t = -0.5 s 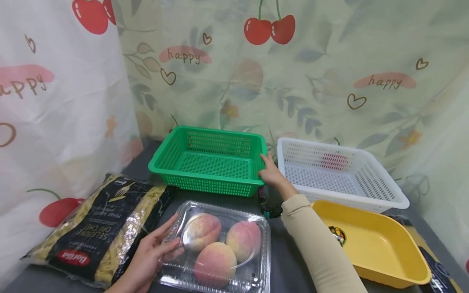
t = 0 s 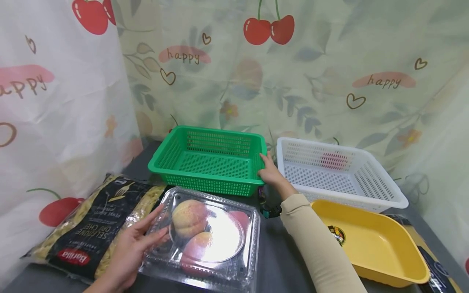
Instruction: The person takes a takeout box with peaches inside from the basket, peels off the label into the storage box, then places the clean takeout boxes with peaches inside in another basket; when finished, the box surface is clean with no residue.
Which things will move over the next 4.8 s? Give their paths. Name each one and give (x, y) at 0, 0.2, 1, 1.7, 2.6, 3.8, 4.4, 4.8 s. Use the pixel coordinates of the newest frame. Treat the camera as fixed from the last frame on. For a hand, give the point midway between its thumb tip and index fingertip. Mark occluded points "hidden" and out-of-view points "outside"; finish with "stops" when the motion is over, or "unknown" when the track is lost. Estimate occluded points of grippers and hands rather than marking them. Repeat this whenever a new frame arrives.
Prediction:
clear plastic box of peaches: (203, 237) (200, 229) (200, 184) (211, 143) (209, 138) (212, 136) (213, 145) (217, 148)
left hand: (169, 213) (162, 205) (157, 165) (172, 130) (179, 126) (185, 122) (187, 127) (192, 131)

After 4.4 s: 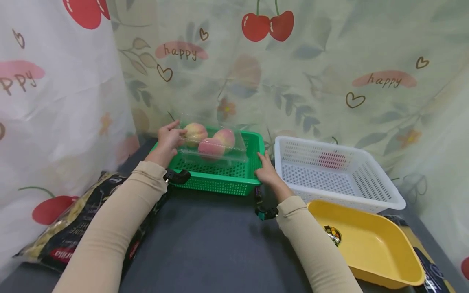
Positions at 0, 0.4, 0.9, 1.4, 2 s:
clear plastic box of peaches: (210, 143) (214, 146) (217, 153) (218, 155) (218, 158)
left hand: (184, 125) (189, 129) (192, 135) (192, 139) (196, 136)

